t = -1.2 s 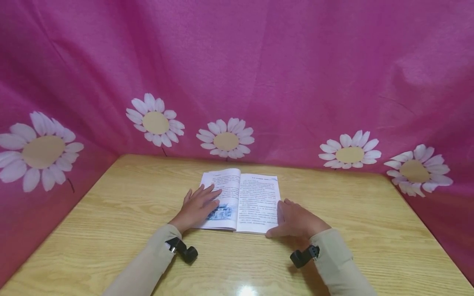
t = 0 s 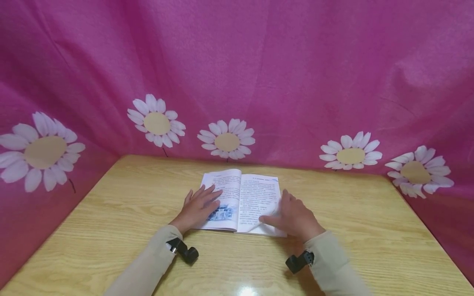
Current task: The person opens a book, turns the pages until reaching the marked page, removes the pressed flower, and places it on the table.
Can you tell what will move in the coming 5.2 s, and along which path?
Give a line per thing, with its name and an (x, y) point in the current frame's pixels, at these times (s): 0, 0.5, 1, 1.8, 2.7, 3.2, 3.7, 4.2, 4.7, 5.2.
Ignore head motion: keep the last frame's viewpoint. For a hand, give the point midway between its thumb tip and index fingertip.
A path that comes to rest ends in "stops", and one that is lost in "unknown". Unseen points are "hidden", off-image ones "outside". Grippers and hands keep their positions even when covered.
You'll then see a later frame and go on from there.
left hand: (224, 194) (224, 194) (224, 193) (218, 192) (205, 175) (215, 180) (218, 184) (222, 191) stops
right hand: (272, 206) (266, 215) (253, 205) (234, 215) (230, 224) (229, 226) (229, 226) (242, 214) (267, 215) (268, 216)

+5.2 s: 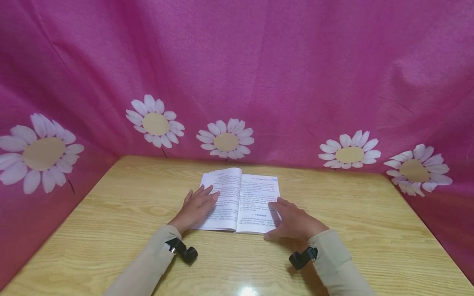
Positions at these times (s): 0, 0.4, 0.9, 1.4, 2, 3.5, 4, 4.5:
left hand: (221, 193) (221, 193) (221, 192) (221, 193) (222, 193) (214, 190) (204, 177) (218, 184)
right hand: (267, 216) (267, 213) (267, 205) (263, 204) (253, 203) (221, 232) stops

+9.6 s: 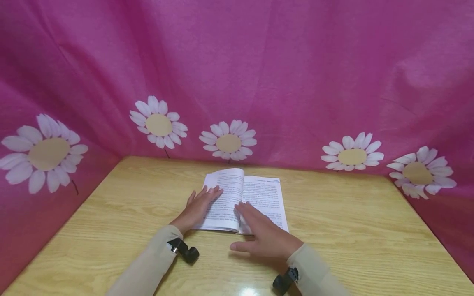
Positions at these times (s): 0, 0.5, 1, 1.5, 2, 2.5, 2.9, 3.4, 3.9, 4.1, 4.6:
right hand: (237, 221) (264, 214) (268, 214) (268, 213) (268, 208) (268, 201) (269, 200) (268, 198) (261, 196) (257, 196) (245, 200)

